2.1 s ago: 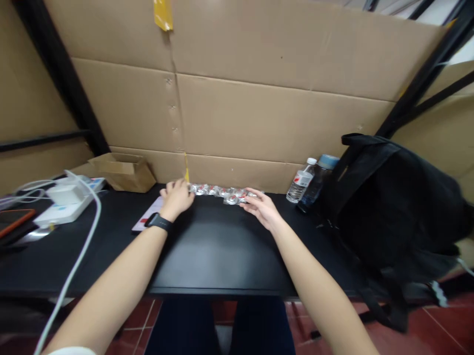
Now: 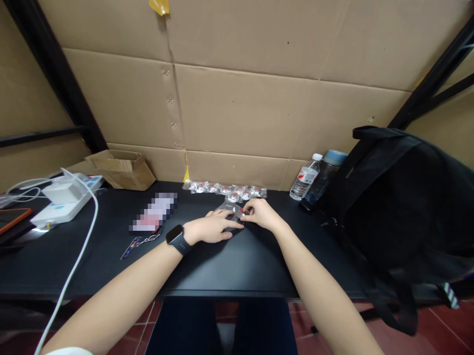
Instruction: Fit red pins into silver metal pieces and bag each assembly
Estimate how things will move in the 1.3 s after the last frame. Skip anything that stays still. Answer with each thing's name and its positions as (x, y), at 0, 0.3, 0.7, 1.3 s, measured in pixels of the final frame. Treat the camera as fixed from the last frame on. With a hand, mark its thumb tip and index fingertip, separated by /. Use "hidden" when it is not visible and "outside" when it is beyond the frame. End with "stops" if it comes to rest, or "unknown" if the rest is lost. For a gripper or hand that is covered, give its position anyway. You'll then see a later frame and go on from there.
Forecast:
left hand: (231, 235)/(244, 227) (230, 236)/(244, 228) (229, 238)/(243, 229) (239, 231)/(244, 217)
right hand: (241, 219)/(243, 215) (245, 219)/(241, 216) (241, 215)/(243, 208) (244, 212)/(240, 205)

